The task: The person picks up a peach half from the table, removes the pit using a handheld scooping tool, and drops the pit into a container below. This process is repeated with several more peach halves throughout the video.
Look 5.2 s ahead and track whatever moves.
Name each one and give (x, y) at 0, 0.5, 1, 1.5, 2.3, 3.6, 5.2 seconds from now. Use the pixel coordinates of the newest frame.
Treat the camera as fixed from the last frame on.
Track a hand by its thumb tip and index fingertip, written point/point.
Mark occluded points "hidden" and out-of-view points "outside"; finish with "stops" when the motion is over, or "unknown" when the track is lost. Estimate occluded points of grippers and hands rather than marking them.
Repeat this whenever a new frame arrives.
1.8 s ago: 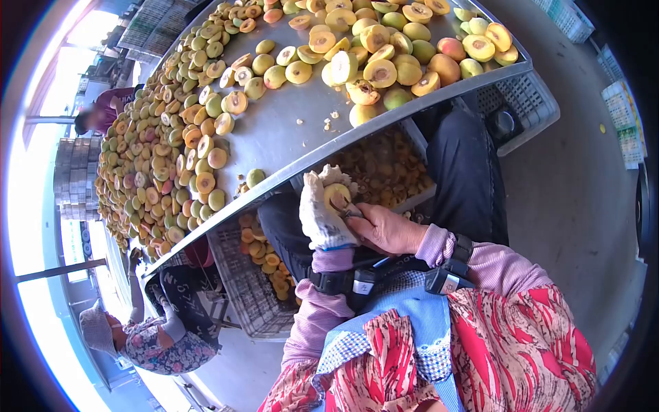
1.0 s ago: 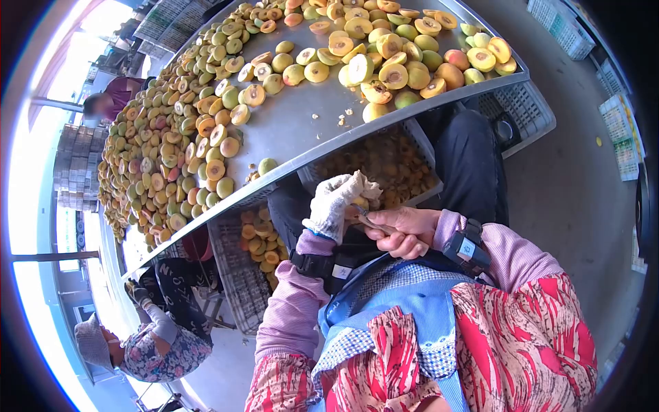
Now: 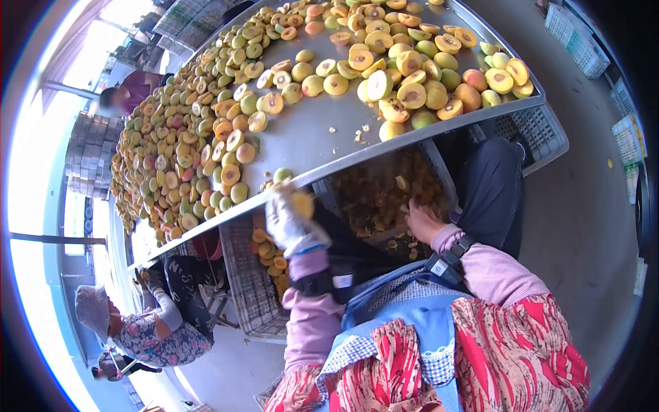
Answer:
metal pit scooping tool: (408, 210) (405, 174) (401, 182) (380, 204) (388, 198) (377, 205) (397, 203)
yellow peach half: (379, 84) (386, 77) (358, 145) (365, 193) (378, 184) (364, 187) hidden
left hand: (278, 188)/(285, 185) (389, 83)/(360, 75) (346, 135)/(355, 127) (332, 185)/(349, 173) (359, 174)/(364, 161) (345, 190)/(346, 172) (277, 183)/(258, 181)
right hand: (403, 215)/(409, 202) (405, 185)/(410, 184) (403, 191)/(402, 195) (378, 217)/(383, 205) (384, 211)/(384, 203) (378, 211)/(381, 224) (398, 209)/(404, 204)

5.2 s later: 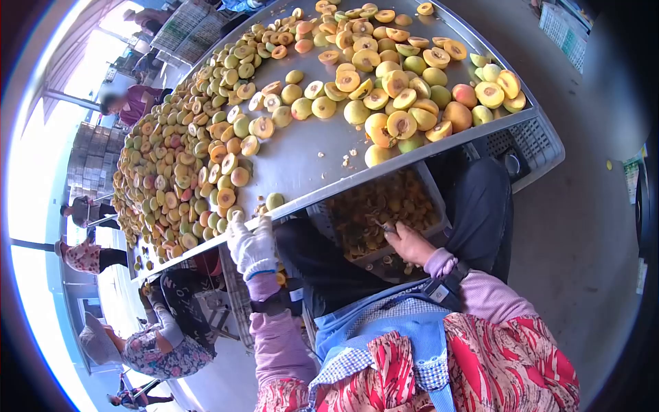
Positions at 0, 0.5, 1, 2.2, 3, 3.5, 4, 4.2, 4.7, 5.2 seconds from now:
metal pit scooping tool: (385, 226) (381, 227) (369, 223) (354, 239) (366, 231) (368, 250) (371, 277) (375, 270) (392, 231) (357, 222)
yellow peach half: (402, 125) (386, 110) (292, 205) (339, 229) (352, 224) hidden hidden hidden (328, 216) (343, 223)
left hand: (266, 212)/(249, 210) (404, 121)/(394, 111) (274, 197)/(288, 179) (307, 216)/(334, 207) (323, 204)/(352, 198) (351, 221)/(357, 218) (374, 251)/(377, 250) (371, 235)/(378, 237) (299, 202)/(322, 191) (327, 217)/(336, 203)
right hand: (386, 232)/(393, 226) (378, 234)/(385, 234) (372, 235)/(374, 243) (352, 249)/(357, 243) (367, 242)/(365, 241) (365, 259)/(370, 268) (368, 272)/(387, 282) (372, 263)/(387, 279) (383, 232)/(390, 233) (350, 234)/(354, 225)

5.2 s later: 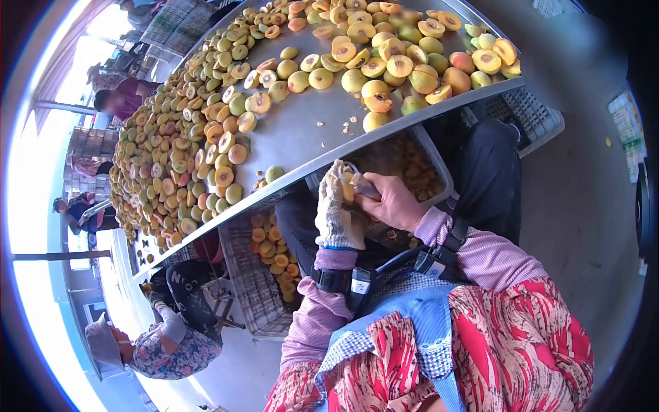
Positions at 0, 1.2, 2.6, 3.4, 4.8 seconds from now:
metal pit scooping tool: (361, 183) (367, 120) (340, 6) (372, 178) (354, 215)
yellow peach half: hidden hidden (276, 71) (348, 198) (339, 210)
left hand: (330, 180)/(339, 166) (261, 101)/(258, 99) (277, 90)/(270, 63) (307, 191)/(343, 170) (300, 198)/(337, 183)
right hand: (356, 197)/(359, 188) (370, 132)/(373, 131) (331, 20)/(336, 19) (372, 183)/(363, 184) (356, 226)/(360, 221)

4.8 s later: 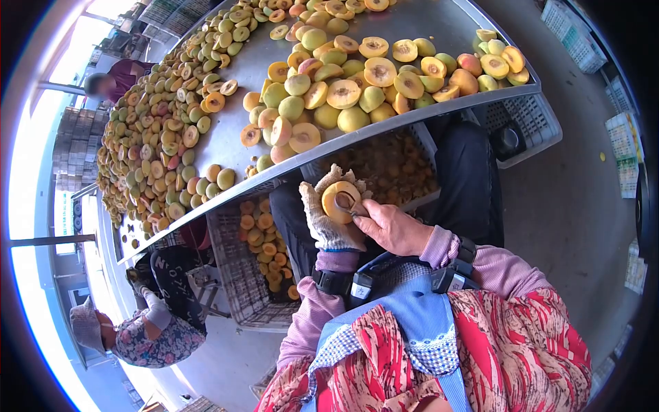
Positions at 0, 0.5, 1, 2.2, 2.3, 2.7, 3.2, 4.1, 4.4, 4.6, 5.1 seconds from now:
metal pit scooping tool: (356, 208) (355, 202) (357, 201) (391, 169) (388, 177) (367, 155) (368, 149) (357, 195) (354, 190) (354, 191) (362, 199)
yellow peach half: (341, 202) (341, 196) (342, 194) (275, 171) hidden hidden hidden hidden hidden hidden hidden
yellow peach half: (280, 132) (280, 132) (280, 132) (280, 132) (280, 132) (288, 125) (354, 175) (339, 188) (337, 182) (339, 182) (348, 189)
left hand: (301, 187)/(340, 174) (298, 183)/(337, 170) (309, 165)/(350, 167) (287, 163)/(265, 159) (255, 159)/(233, 162) (295, 126)/(275, 126) (368, 187)/(343, 161) (306, 175)/(335, 166) (305, 167)/(329, 158) (312, 159)/(334, 156) (329, 160)/(345, 165)
right hand: (358, 219)/(361, 214) (355, 215)/(354, 222) (358, 209)/(360, 216) (391, 176)/(393, 190) (387, 181)/(389, 182) (367, 165)/(364, 171) (358, 164)/(360, 175) (355, 207)/(361, 201) (350, 200)/(352, 195) (350, 202)/(348, 195) (359, 209)/(364, 201)

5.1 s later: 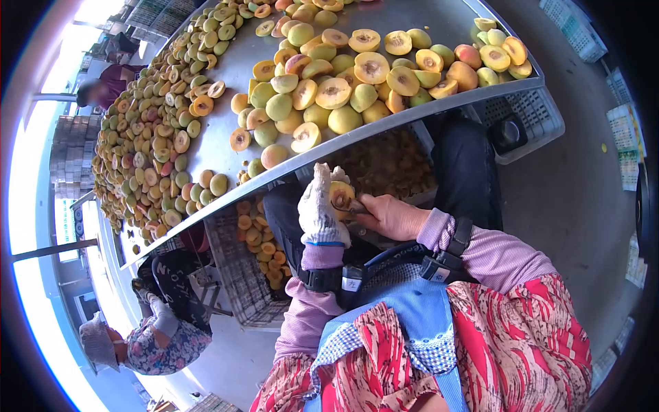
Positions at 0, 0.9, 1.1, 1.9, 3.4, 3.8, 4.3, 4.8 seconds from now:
metal pit scooping tool: (355, 206) (359, 224) (369, 216) hidden (347, 205) (352, 197) (349, 198) (355, 219)
yellow peach half: (341, 197) (356, 209) (358, 209) hidden hidden hidden hidden hidden
blushed peach half: (274, 156) (274, 156) (274, 156) (274, 156) (329, 195) (336, 189) (333, 192) (343, 209)
left hand: (319, 168)/(337, 171) (348, 183)/(355, 184) (343, 177)/(356, 180) (245, 167)/(235, 162) (293, 171)/(325, 170) (309, 176)/(330, 162) (300, 168)/(335, 170) (321, 165)/(349, 182)
right hand: (353, 218)/(358, 208) (363, 230)/(373, 246) (368, 227)/(376, 220) (400, 206)/(393, 189) (346, 217)/(352, 204) (350, 210)/(352, 207) (348, 213)/(349, 207) (357, 220)/(372, 237)

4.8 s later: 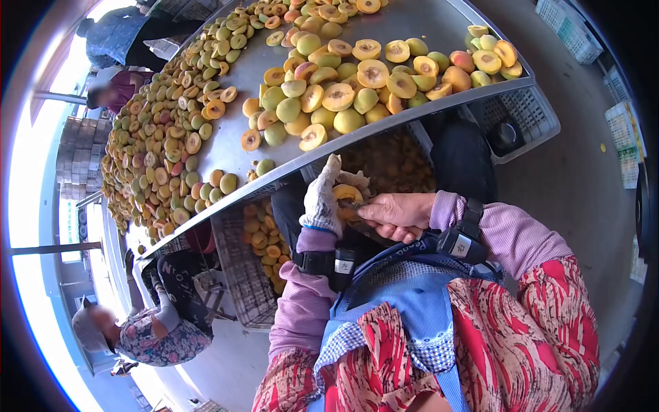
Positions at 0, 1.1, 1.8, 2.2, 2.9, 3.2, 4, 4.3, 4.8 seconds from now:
metal pit scooping tool: (357, 207) (368, 209) (384, 185) (387, 197) (346, 199) (341, 200) (342, 201) (355, 217) (372, 206)
blushed peach half: (347, 200) (331, 172) hidden hidden hidden hidden hidden hidden hidden
yellow peach half: (250, 140) (250, 140) (252, 139) (264, 177) (331, 191) (327, 190) (334, 189) (339, 201) (358, 186)
left hand: (326, 158)/(352, 175) (293, 156)/(322, 152) (257, 135)/(245, 134) (251, 173)/(267, 160) (304, 179)/(322, 169) (295, 177)/(317, 168) (297, 162)/(327, 165) (316, 165)/(342, 173) (331, 155)/(356, 160)
right hand: (360, 208)/(374, 224) (373, 195)/(380, 220) (388, 197)/(389, 192) (386, 204)/(390, 206) (346, 207)/(349, 207) (339, 210)/(340, 210) (346, 203)/(361, 220) (354, 208)/(366, 231) (374, 199)/(385, 221)

